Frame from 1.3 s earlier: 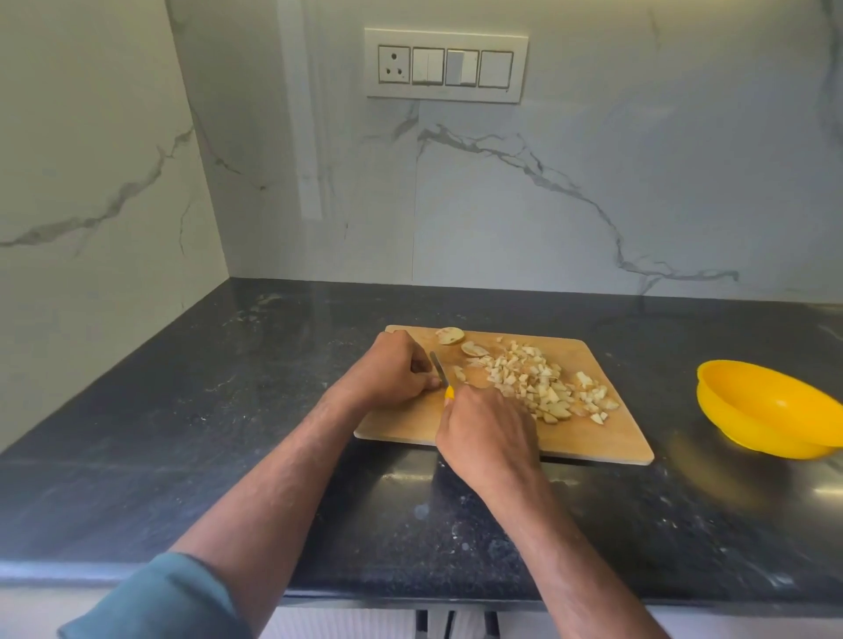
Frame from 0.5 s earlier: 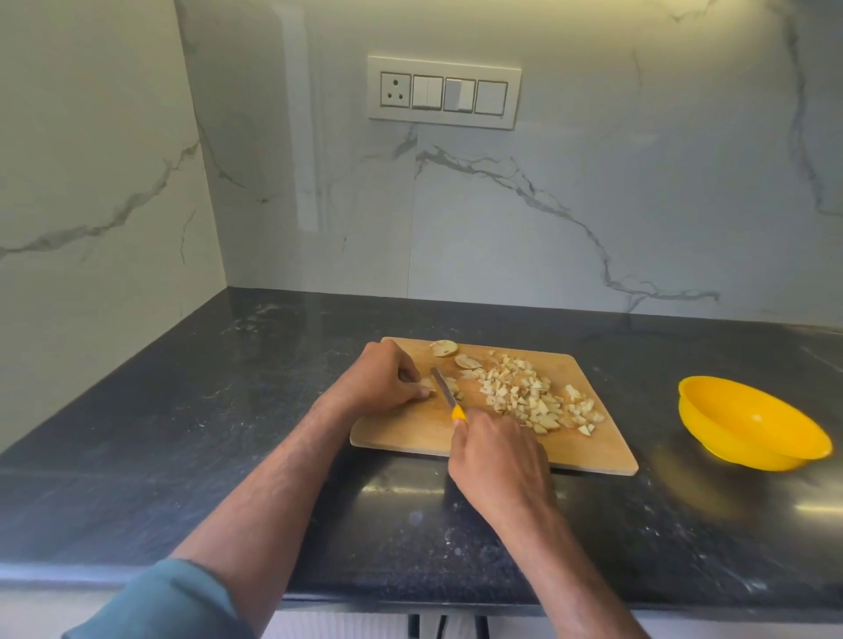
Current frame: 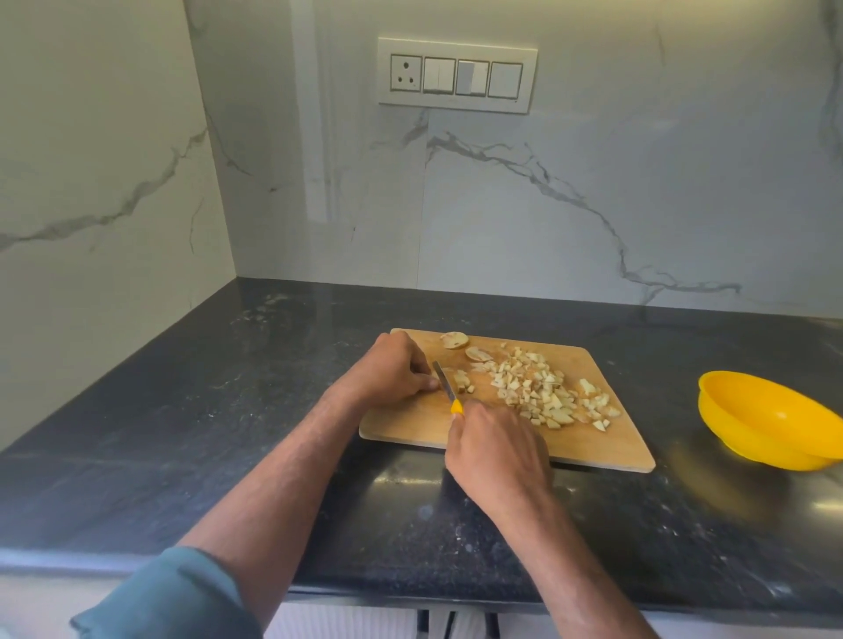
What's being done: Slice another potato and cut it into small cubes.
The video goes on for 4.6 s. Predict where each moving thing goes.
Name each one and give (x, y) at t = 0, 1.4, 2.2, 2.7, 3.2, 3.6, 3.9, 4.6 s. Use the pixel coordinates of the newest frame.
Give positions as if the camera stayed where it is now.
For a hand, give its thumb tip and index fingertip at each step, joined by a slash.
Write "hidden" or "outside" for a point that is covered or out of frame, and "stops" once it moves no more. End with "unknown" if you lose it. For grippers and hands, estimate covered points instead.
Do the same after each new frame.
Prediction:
yellow-handled knife: (453, 401) (459, 399) (454, 398) (450, 395) (473, 404) (441, 399) (479, 396) (511, 359)
partly cut potato slice: (443, 379) (440, 379) (437, 378) (440, 377) (436, 377) (424, 371) hidden hidden
left hand: (434, 379)/(430, 375) (434, 380)/(427, 373) (431, 378)/(427, 376) (437, 382)/(429, 384) (428, 376)/(429, 375) (417, 359)/(418, 364) (424, 364)/(426, 366) (438, 370)/(439, 372)
right hand: (459, 407)/(460, 422) (461, 403)/(465, 403) (454, 404)/(464, 417) (455, 404)/(461, 410) (475, 408)/(479, 410) (444, 404)/(453, 417) (480, 403)/(486, 414) (513, 366)/(522, 377)

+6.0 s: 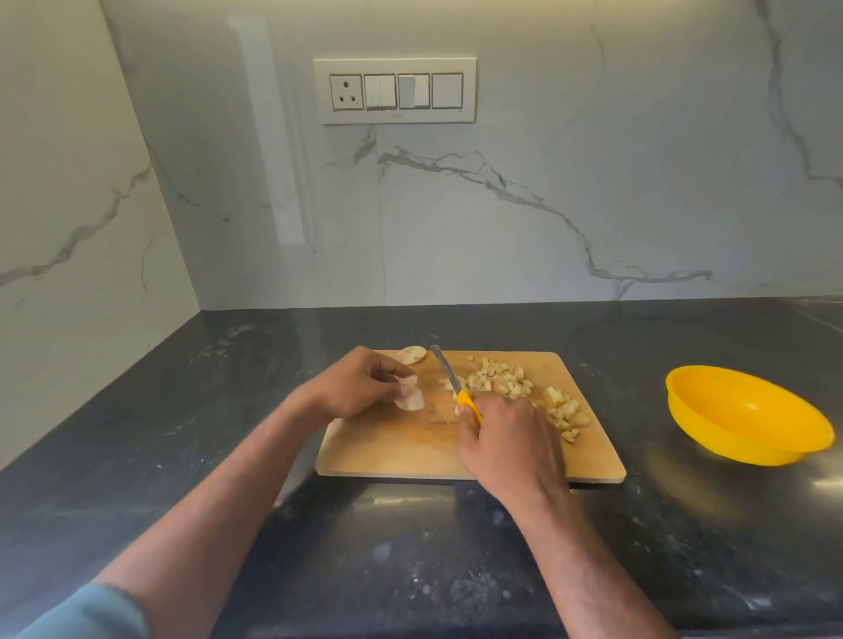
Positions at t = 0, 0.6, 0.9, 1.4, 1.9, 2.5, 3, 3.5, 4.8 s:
yellow-handled knife: (461, 393) (418, 417) (417, 413) (404, 418) (409, 432) (414, 416) (400, 422) (424, 450) (406, 447)
thin potato slice: (408, 394) (391, 409) stops
left hand: (410, 388)/(416, 385) (394, 410)/(394, 390) (393, 414)/(394, 378) (396, 414)/(395, 385) (396, 411)/(397, 391) (387, 417)/(379, 390) (389, 413)/(385, 394) (391, 414)/(383, 395) (383, 410)/(378, 395)
right hand: (464, 396)/(473, 410) (416, 425)/(424, 420) (412, 422)/(414, 403) (401, 416)/(399, 393) (410, 434)/(402, 404) (411, 418)/(411, 399) (397, 421)/(396, 400) (425, 453)/(419, 426) (405, 452)/(400, 426)

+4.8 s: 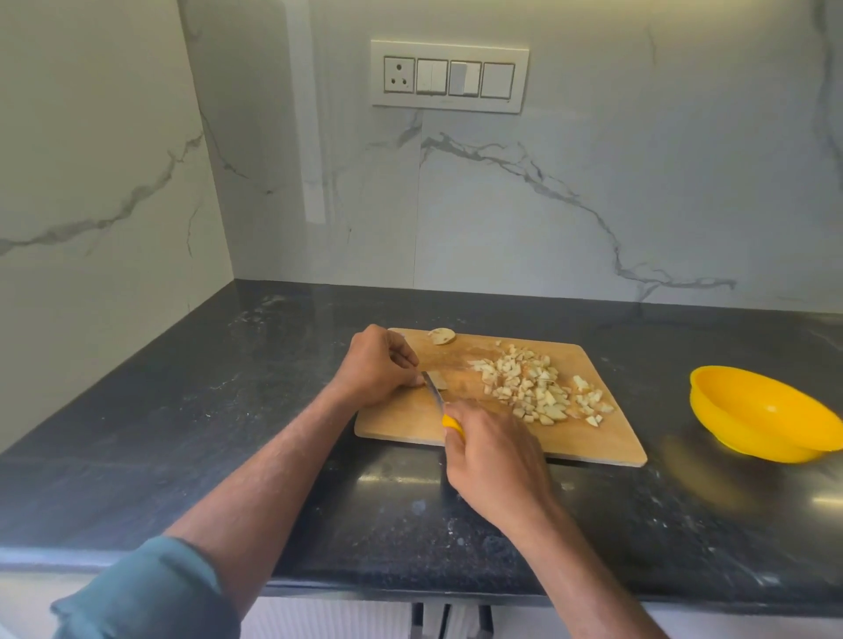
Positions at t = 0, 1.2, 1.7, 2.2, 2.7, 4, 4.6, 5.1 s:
yellow-handled knife: (445, 415) (475, 405) (476, 403) (484, 400) (471, 391) (461, 393) (473, 423) (454, 411)
thin potato slice: (432, 381) (441, 377) (445, 375) (452, 381) (455, 380) (448, 381) (448, 383) hidden
left hand: (419, 382)/(415, 367) (424, 377)/(424, 351) (457, 381)/(434, 355) (438, 381)/(449, 360) (454, 388)/(451, 365) (449, 394)/(444, 373) (451, 393)/(440, 373) (424, 351)/(423, 342)
right hand: (445, 418)/(440, 396) (472, 405)/(472, 385) (473, 403)/(474, 385) (483, 399)/(485, 379) (468, 391)/(471, 378) (458, 394)/(459, 381) (471, 425)/(466, 401) (453, 417)/(447, 394)

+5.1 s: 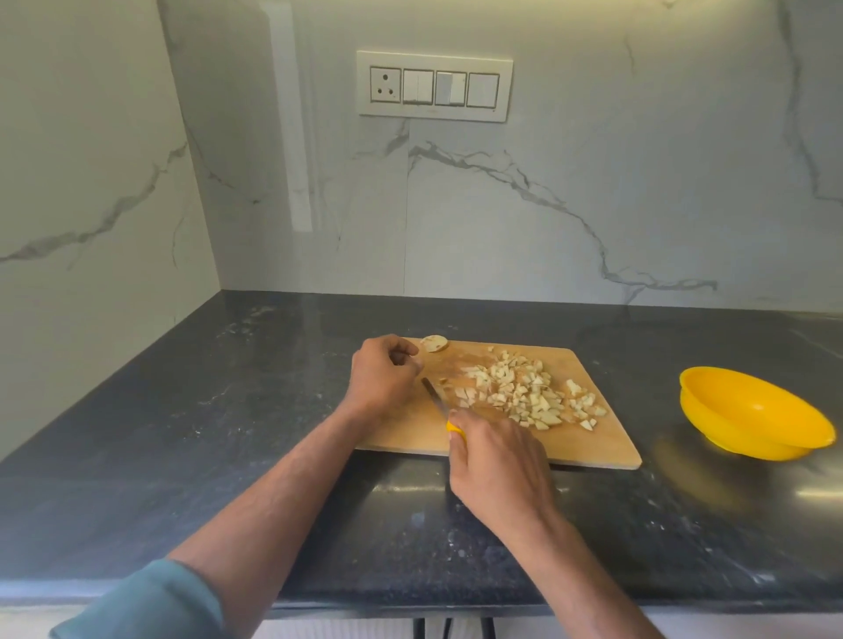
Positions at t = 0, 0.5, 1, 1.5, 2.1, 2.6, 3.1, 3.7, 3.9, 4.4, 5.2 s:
yellow-handled knife: (449, 420) (481, 409) (487, 382) (487, 381) (480, 388) (461, 400) (445, 389) (440, 397) (441, 401) (471, 423) (435, 400)
round potato slice: (433, 343) (433, 343) (433, 343) (438, 341) (415, 384) stops
left hand: (417, 359)/(416, 351) (426, 366)/(424, 355) (432, 351)/(430, 347) (440, 342)/(453, 331) (415, 344)/(394, 367) (439, 397)/(425, 373) (432, 395)/(424, 362) (431, 393)/(428, 369) (430, 393)/(436, 363) (432, 392)/(440, 365) (426, 397)/(425, 367)
right hand: (448, 426)/(442, 403) (479, 409)/(478, 397) (486, 386)/(485, 367) (486, 384)/(484, 370) (481, 390)/(477, 373) (460, 402)/(460, 379) (444, 388)/(442, 377) (438, 398)/(435, 384) (441, 402)/(438, 392) (474, 431)/(468, 413) (434, 401)/(430, 391)

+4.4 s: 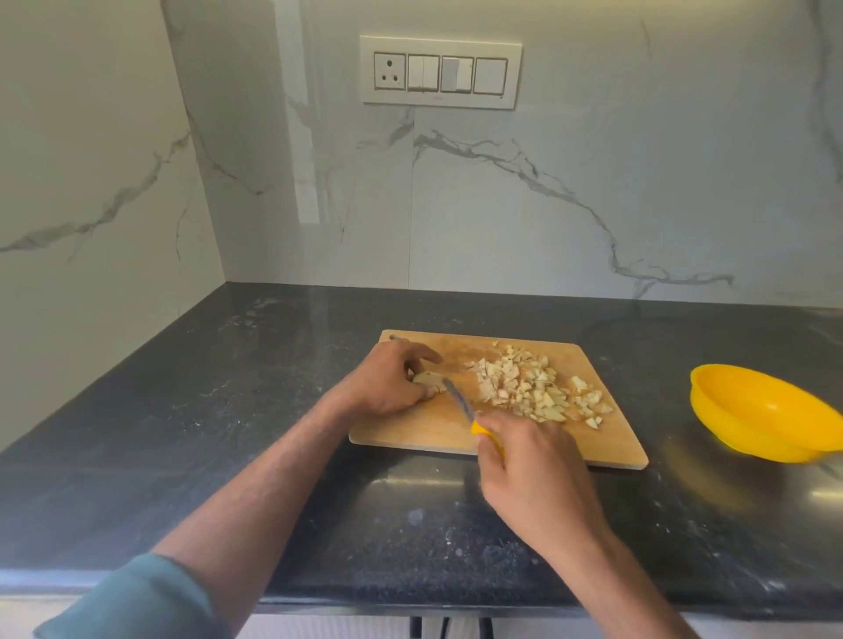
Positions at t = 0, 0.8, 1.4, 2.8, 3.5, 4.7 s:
yellow-handled knife: (473, 420) (436, 396) (468, 417) (464, 401) (428, 399) (470, 410)
left hand: (434, 387)/(443, 360) (428, 392)/(427, 361) (430, 389)/(437, 365) (424, 393)/(414, 360) (411, 395)/(405, 372) (414, 389)/(428, 369)
right hand: (476, 429)/(469, 409) (436, 397)/(432, 387) (474, 421)/(464, 402) (471, 407)/(463, 392) (431, 397)/(424, 378) (472, 414)/(465, 397)

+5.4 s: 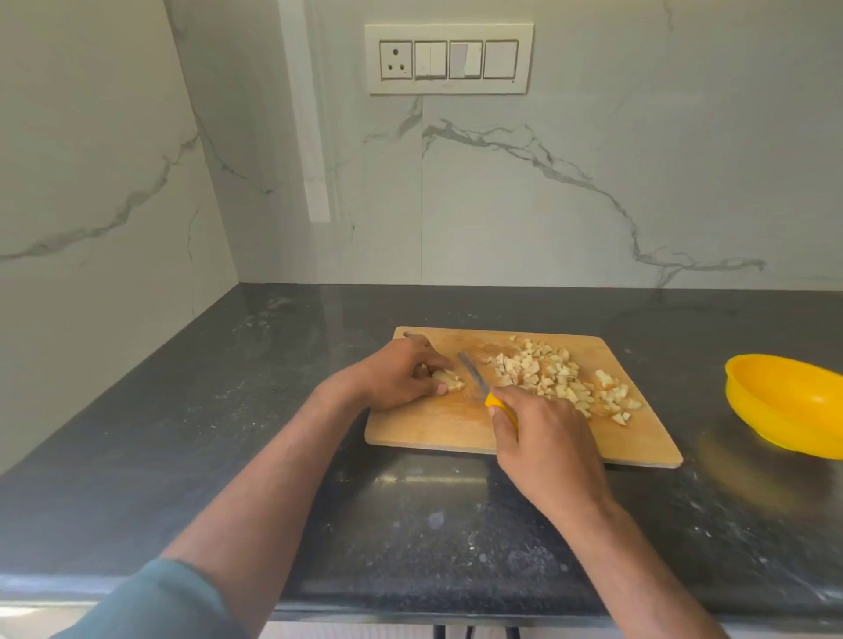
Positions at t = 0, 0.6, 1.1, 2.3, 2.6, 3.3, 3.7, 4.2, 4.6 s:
yellow-handled knife: (489, 394) (495, 401) (486, 400) (483, 395) (484, 393) (470, 384) (467, 389) (503, 397) (496, 400)
left hand: (445, 382)/(456, 363) (468, 372)/(440, 372) (441, 371)/(439, 373) (458, 370)/(448, 362) (457, 371)/(446, 363) (453, 370)/(447, 368) (453, 373)/(446, 372) (459, 380)/(456, 375) (454, 387)/(451, 374)
right hand: (489, 403)/(486, 384) (493, 406)/(493, 391) (481, 402)/(479, 384) (477, 398)/(477, 379) (477, 402)/(477, 383) (466, 386)/(468, 374) (469, 396)/(466, 382) (501, 409)/(500, 395) (493, 402)/(493, 390)

